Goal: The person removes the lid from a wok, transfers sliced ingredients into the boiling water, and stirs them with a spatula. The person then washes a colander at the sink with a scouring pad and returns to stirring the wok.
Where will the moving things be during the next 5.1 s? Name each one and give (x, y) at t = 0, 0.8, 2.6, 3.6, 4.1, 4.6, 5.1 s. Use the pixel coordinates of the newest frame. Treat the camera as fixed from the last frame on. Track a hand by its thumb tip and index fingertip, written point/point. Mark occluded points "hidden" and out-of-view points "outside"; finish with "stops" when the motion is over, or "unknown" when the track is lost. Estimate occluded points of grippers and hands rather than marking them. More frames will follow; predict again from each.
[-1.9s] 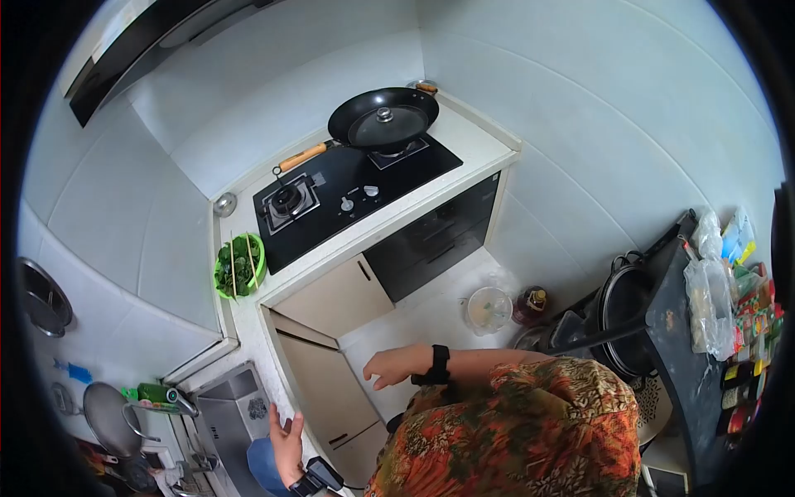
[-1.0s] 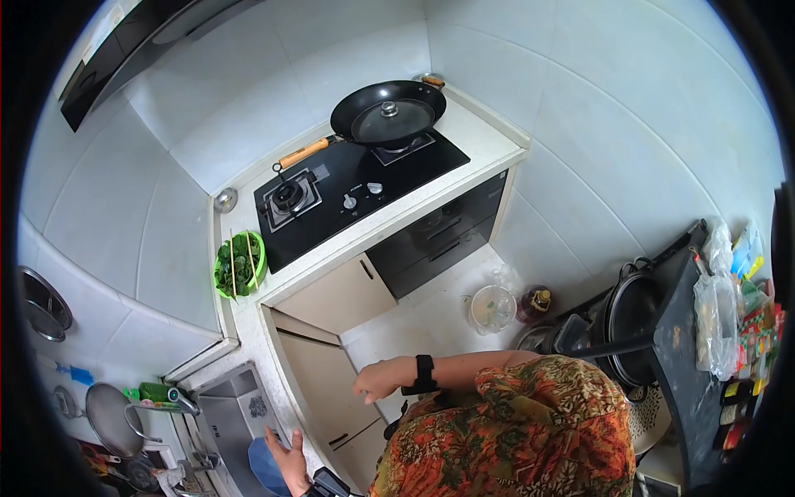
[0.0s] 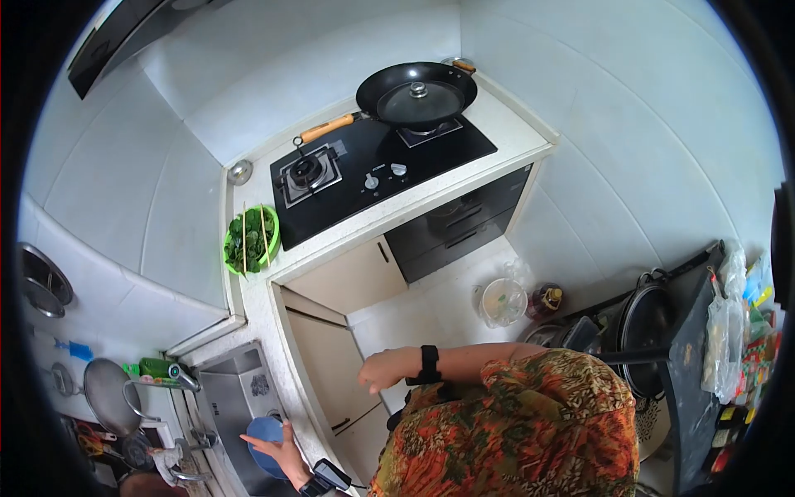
right hand: (379, 389)/(369, 381) (357, 378)/(346, 369) (102, 379)/(54, 358) (319, 428)/(308, 426) (336, 441)/(324, 436) unknown

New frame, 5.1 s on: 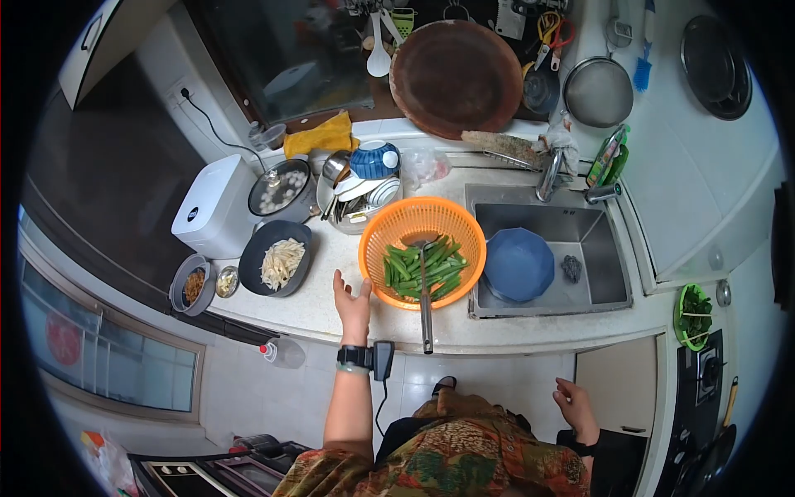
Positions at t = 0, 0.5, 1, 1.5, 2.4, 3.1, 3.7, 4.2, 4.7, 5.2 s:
left hand: (369, 279)/(340, 270) (427, 285)/(421, 261) (530, 386)/(533, 356) (539, 329)/(539, 306) (547, 349)/(537, 332) (537, 352)/(534, 335) (539, 352)/(540, 334) (546, 354)/(549, 340) (584, 370)/(588, 359) (572, 364)/(573, 353)
right hand: (555, 392)/(559, 377) (566, 403)/(569, 390) (573, 409)/(577, 395) (573, 406)/(578, 393) unknown

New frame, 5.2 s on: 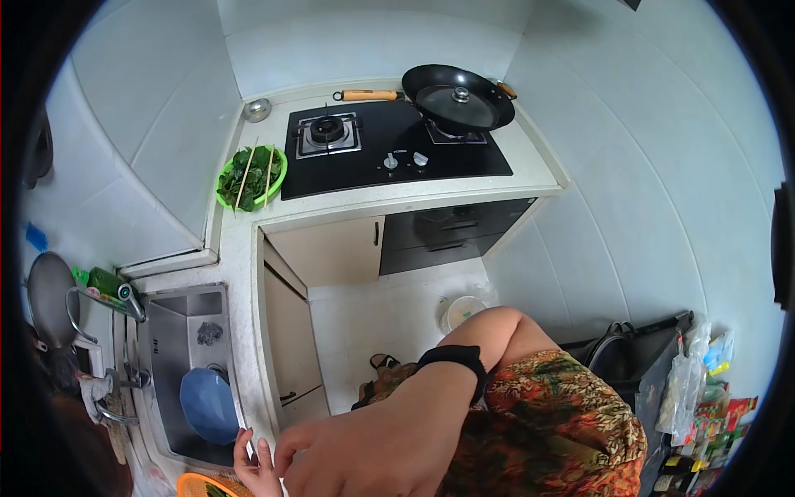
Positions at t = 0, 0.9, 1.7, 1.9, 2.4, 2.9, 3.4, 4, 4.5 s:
grey dishcloth: (97, 393) (97, 393) (97, 393) (97, 393) (69, 353) (349, 209) (512, 64) (451, 96) (453, 95)
left hand: (262, 439)/(253, 431) (267, 400)/(255, 395) (201, 407)/(187, 404) (108, 400)/(91, 409) (66, 367)/(69, 366) (331, 190)/(339, 194) (374, 130)/(367, 126) (258, 186)/(254, 191) (253, 191)/(246, 193)
right hand: outside (375, 319)/(376, 314) (311, 295)/(307, 292) (274, 331)/(268, 327) (261, 311)/(267, 308) (353, 196)/(341, 185) (520, 43)/(506, 43) (455, 95)/(446, 84) (462, 89)/(459, 80)

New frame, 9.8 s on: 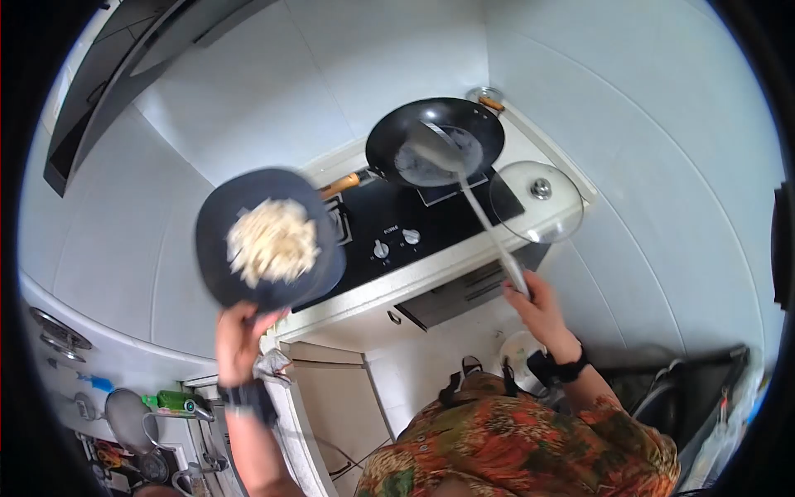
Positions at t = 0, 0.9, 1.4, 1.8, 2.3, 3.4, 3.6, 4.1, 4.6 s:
metal spatula: (473, 203) (541, 190) (454, 125) (476, 141) (455, 156) (441, 150) (460, 136) stops
dark blue square bowl: (268, 241) (388, 81) (403, 85) (389, 78) (307, 128) (213, 303) (208, 316) stops
pale sliced mushrooms: (272, 242) (447, 139) (440, 136) (429, 138) (429, 142) (426, 145) (423, 140) (430, 151) (429, 145)
left hand: (257, 309)/(258, 302) (358, 115)/(338, 85) (364, 118)/(347, 85) (356, 115)/(339, 79) (293, 174)/(286, 161) (230, 348)/(238, 343) (228, 360)/(235, 352) stops
right hand: (506, 294)/(506, 291) (559, 271)/(561, 273) (493, 169)/(485, 138) (508, 174)/(493, 141) (491, 174)/(482, 156) (479, 159)/(472, 150) (485, 155)/(481, 144) (477, 157)/(477, 153) (493, 157)/(488, 150)

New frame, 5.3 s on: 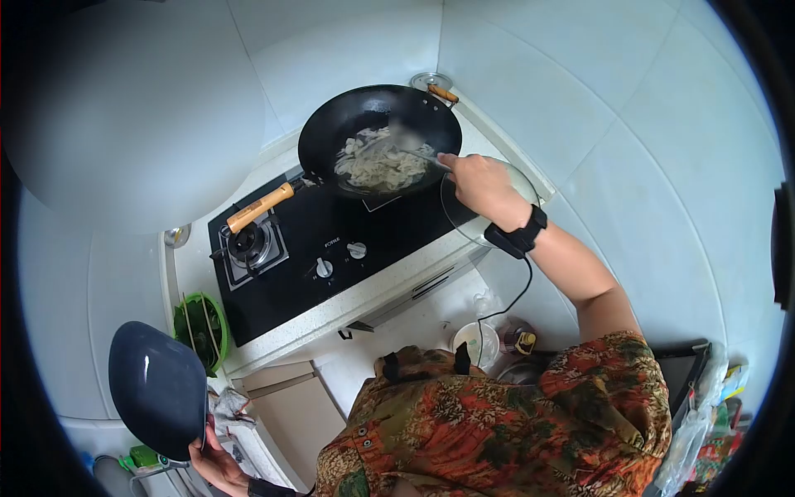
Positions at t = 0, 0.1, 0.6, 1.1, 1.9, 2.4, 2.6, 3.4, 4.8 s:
metal spatula: (420, 155) (420, 156) (417, 180) (391, 243) hidden hidden hidden hidden hidden
dark blue square bowl: (158, 390) (156, 393) (174, 398) (225, 478) outside outside stops
left hand: (192, 433)/(194, 420) (194, 435)/(197, 427) (206, 448)/(211, 441) outside/(261, 496) outside outside outside unknown
right hand: (463, 178)/(449, 158) (462, 181)/(446, 161) (455, 188)/(438, 163) (351, 357)/(338, 356) outside outside outside outside outside

